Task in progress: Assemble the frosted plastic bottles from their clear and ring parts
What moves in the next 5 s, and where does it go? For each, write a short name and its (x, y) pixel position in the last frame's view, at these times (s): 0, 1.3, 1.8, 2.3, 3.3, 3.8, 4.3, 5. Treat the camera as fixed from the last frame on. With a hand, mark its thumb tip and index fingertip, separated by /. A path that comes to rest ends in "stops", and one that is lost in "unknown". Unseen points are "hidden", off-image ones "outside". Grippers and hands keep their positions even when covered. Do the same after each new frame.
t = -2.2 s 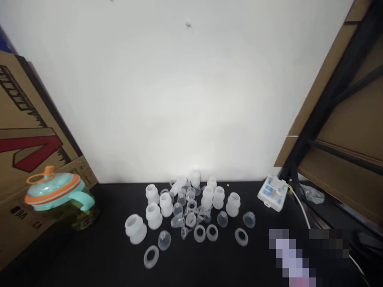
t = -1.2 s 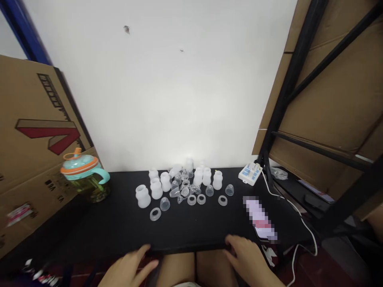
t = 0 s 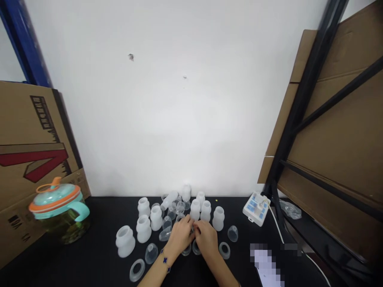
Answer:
translucent plastic collar ring: (196, 248) (197, 247) hidden hidden hidden (192, 228) (195, 224) (198, 221)
clear bottle nipple: (193, 227) (191, 224) (204, 236) (206, 240) (202, 230) (188, 219) stops
left hand: (192, 229)/(194, 227) (194, 222)/(194, 216) (205, 239)/(206, 234) (206, 240)/(207, 238) (203, 233)/(205, 231) (190, 218)/(190, 213) (189, 217)/(188, 212) (191, 223)/(190, 213)
right hand: (199, 226)/(193, 227) (190, 247)/(196, 248) (194, 242)/(192, 242) (191, 241)/(190, 238) (194, 241)/(189, 236) (186, 235)/(188, 233) (192, 231)/(190, 229) (196, 226)/(197, 213)

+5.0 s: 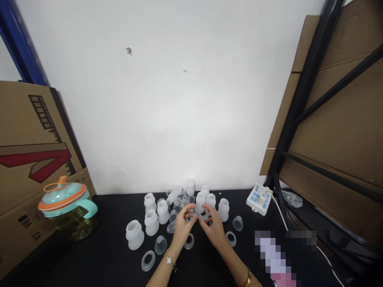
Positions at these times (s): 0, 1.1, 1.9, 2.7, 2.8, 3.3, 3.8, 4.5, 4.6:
left hand: (198, 214)/(195, 206) (202, 216)/(196, 211) (203, 218)/(199, 215) (199, 215)/(202, 206) (199, 215)/(201, 206) (201, 216)/(201, 210) (201, 216)/(200, 212) (198, 215)/(200, 216) (198, 215)/(199, 215)
right hand: (202, 217)/(202, 205) (209, 205)/(206, 205) (205, 209)/(199, 212) (205, 209)/(199, 212) (205, 209)/(200, 211) (207, 208)/(203, 210) (205, 211)/(202, 212) (204, 214)/(204, 212) (204, 214)/(204, 211)

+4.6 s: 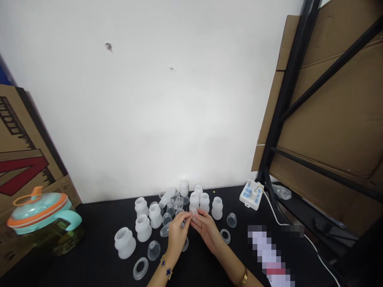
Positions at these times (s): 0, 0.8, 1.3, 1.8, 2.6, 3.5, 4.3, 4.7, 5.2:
right hand: (197, 214)/(197, 212) (197, 212)/(194, 210) (198, 209)/(193, 211) (198, 210)/(193, 213) (196, 211)/(195, 215) (195, 212)/(193, 216) (196, 212)/(194, 218) (196, 213)/(197, 221) (196, 213)/(197, 221)

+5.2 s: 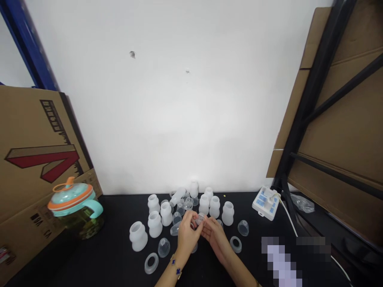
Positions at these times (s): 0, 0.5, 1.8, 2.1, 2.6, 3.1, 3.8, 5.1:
right hand: (206, 216)/(208, 224) (205, 216)/(202, 220) (204, 218)/(204, 217) (202, 219)/(200, 221) (203, 218)/(201, 223) (202, 219)/(201, 220) stops

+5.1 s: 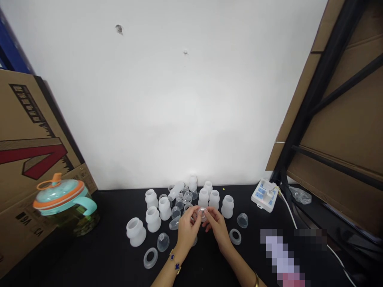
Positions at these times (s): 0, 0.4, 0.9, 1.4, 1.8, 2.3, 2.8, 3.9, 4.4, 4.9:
right hand: (205, 210)/(202, 211) (204, 213)/(202, 210) (200, 217)/(199, 211) (202, 215)/(200, 210) (205, 211)/(203, 210) (203, 214)/(205, 209) stops

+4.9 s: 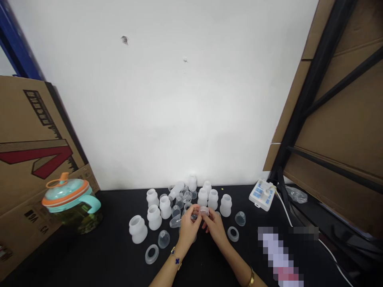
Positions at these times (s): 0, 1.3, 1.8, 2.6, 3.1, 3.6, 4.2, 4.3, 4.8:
left hand: (201, 212)/(201, 209) (201, 212)/(201, 214) (201, 212)/(200, 215) (200, 211)/(199, 214) (202, 212)/(202, 216) (201, 212)/(202, 219) stops

